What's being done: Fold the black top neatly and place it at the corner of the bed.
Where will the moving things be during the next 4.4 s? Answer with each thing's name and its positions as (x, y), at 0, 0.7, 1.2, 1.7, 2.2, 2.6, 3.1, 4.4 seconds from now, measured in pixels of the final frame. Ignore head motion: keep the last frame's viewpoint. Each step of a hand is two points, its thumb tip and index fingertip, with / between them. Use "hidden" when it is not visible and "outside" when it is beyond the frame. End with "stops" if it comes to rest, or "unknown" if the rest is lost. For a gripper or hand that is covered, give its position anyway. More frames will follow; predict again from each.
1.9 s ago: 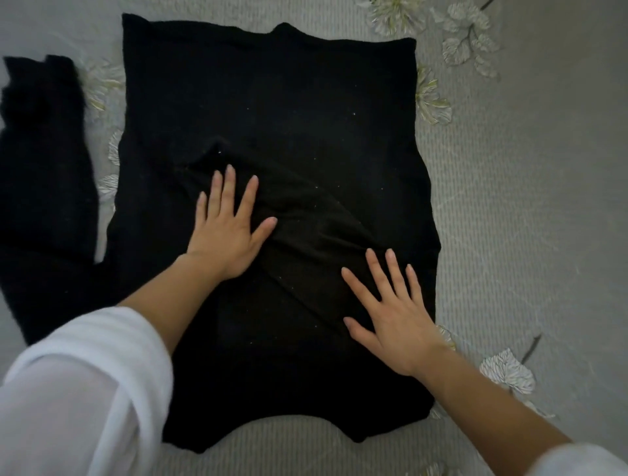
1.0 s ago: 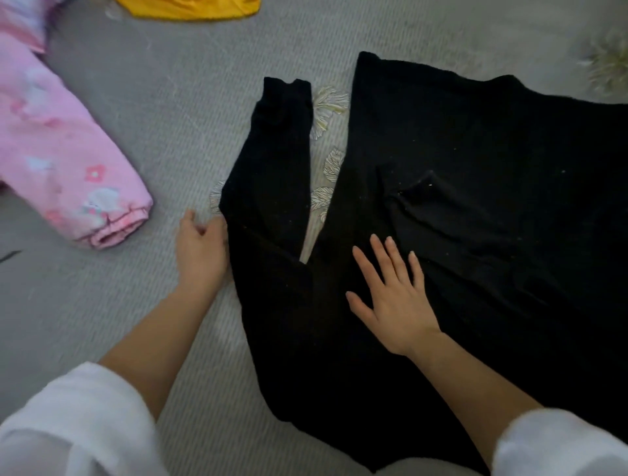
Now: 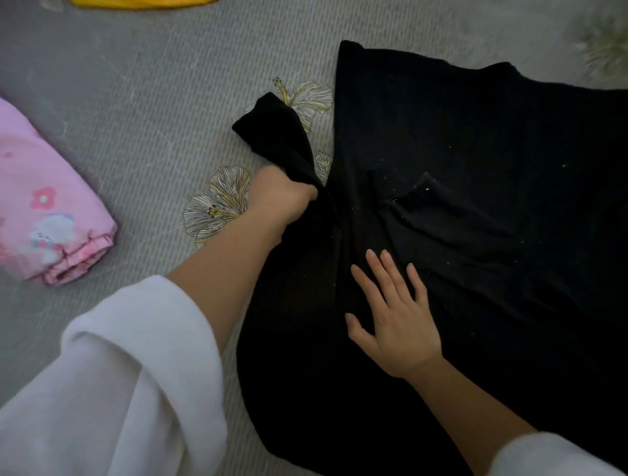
black long-sleeved top: (456, 270) (455, 302) (487, 342) (471, 289) (460, 281) (469, 287) (494, 287) (533, 408)
left hand: (315, 190)/(295, 186) outside (278, 278)/(263, 186) (356, 387)/(366, 322) (386, 403)/(386, 345) (425, 392)/(391, 338) (417, 472)/(415, 388) outside
right hand: (347, 313)/(357, 267) (342, 310)/(353, 258) (426, 282)/(416, 270) (484, 262)/(488, 267) (577, 252)/(581, 236) (560, 271)/(626, 223) (593, 466)/(604, 391) outside

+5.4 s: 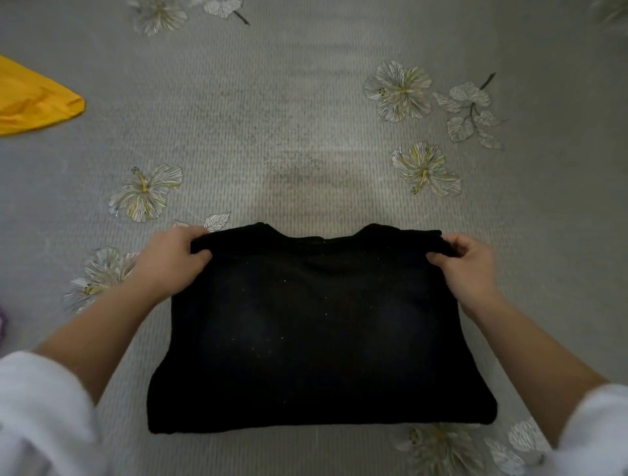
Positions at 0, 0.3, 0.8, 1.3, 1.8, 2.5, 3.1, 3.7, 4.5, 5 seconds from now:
black long-sleeved top: (319, 329) (313, 329) (313, 329) (304, 324) (262, 358) (214, 354) (233, 334) (246, 412) (240, 417) (241, 411)
left hand: (204, 251)/(215, 245) (273, 286)/(263, 249) (308, 333)/(294, 296) (409, 411)/(403, 358) (326, 407)/(339, 396) (222, 431)/(238, 439) (186, 408)/(196, 391) (151, 418)/(138, 402) (216, 412)/(187, 370) (185, 407)/(142, 381)
right hand: (427, 254)/(427, 242) (381, 280)/(397, 244) (396, 318)/(399, 285) (428, 305)/(440, 294) (362, 288)/(368, 297) (201, 321)/(206, 286) (298, 318)/(338, 288) (292, 472)/outside (255, 320)/(259, 287) (293, 347)/(306, 298)

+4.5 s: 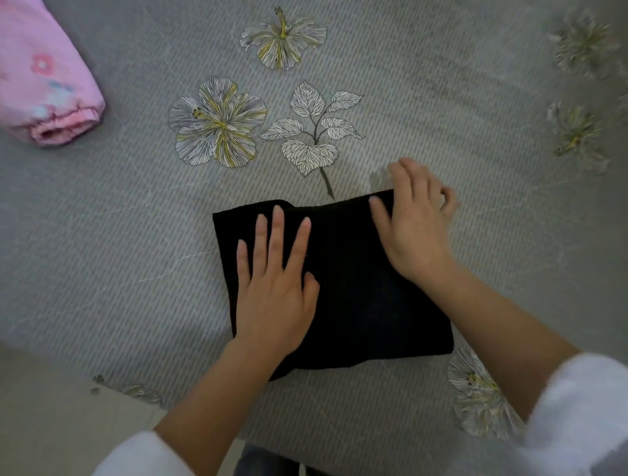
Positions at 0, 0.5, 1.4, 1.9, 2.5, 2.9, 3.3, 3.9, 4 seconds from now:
black long-sleeved top: (334, 285) (333, 282) (502, 445) outside hidden hidden outside outside outside
left hand: (309, 272)/(297, 219) (275, 257)/(240, 216) (378, 400)/(386, 370) outside unknown
right hand: (374, 202)/(387, 173) (392, 249)/(423, 207) outside/(603, 448) outside unknown

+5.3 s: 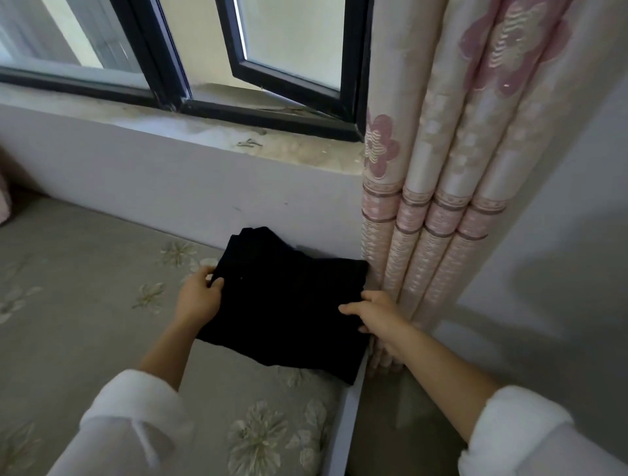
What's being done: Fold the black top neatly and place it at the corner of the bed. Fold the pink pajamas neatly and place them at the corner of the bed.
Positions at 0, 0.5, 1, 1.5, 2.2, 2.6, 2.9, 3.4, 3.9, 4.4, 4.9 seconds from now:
black long-sleeved top: (286, 309) (286, 295) (293, 298) (293, 298) (293, 298) hidden hidden hidden hidden hidden hidden
left hand: (221, 276)/(222, 272) (231, 261)/(231, 247) (258, 276)/(248, 261) (266, 290)/(254, 277) outside unknown
right hand: (337, 306)/(345, 293) (328, 294)/(344, 286) (292, 321)/(298, 288) (303, 319)/(310, 296) outside unknown

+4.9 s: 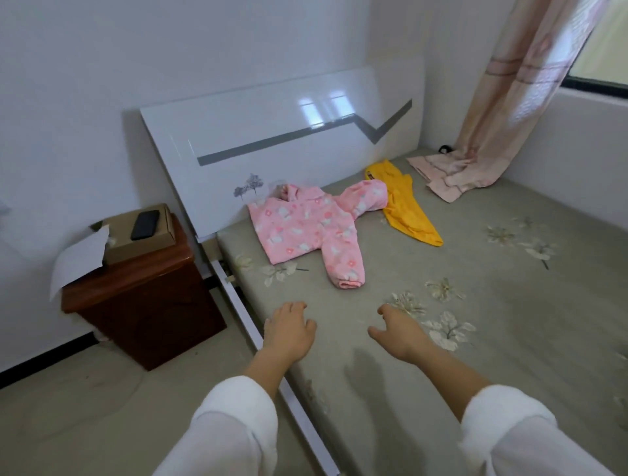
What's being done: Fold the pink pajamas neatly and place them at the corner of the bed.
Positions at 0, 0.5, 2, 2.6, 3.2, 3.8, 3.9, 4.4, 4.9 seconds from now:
pink hooded pajama top: (309, 224) (309, 224) (307, 279) (362, 220) (401, 278) (385, 312) (385, 312) (382, 325) (388, 312)
left hand: (310, 317)/(303, 301) (281, 242)/(279, 241) (319, 240)/(325, 227) (360, 179)/(360, 181) (344, 269)/(345, 271) (387, 312)/(401, 299) (390, 327)/(402, 314) (394, 341)/(403, 319) (396, 339)/(403, 317)
right hand: (368, 326)/(380, 310) (313, 251)/(324, 250) (348, 289)/(361, 287) (429, 224)/(425, 231) (439, 340)/(443, 341) (399, 324)/(410, 313) (401, 336)/(409, 326) (474, 412)/(488, 434) (415, 325)/(428, 322)

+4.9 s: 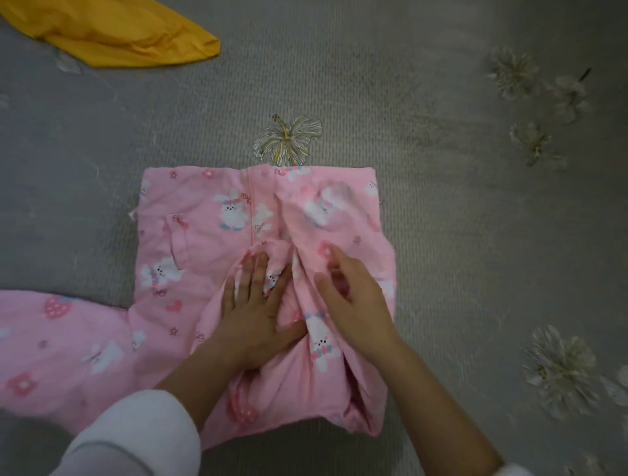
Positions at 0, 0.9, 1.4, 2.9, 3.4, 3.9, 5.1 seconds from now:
pink hooded pajama top: (260, 299) (254, 301) (259, 302) (252, 311) (261, 288) (269, 398) (276, 329)
left hand: (307, 321)/(281, 259) (236, 296)/(247, 258) (100, 348)/(23, 353) (257, 336)/(247, 274) (232, 404)/(265, 335) (203, 457)/(211, 443) (263, 323)/(248, 278)
right hand: (319, 276)/(329, 243) (261, 297)/(278, 251) (263, 288)/(281, 245) (280, 356)/(285, 293) (307, 374)/(284, 330) (349, 424)/(342, 414) (309, 300)/(314, 258)

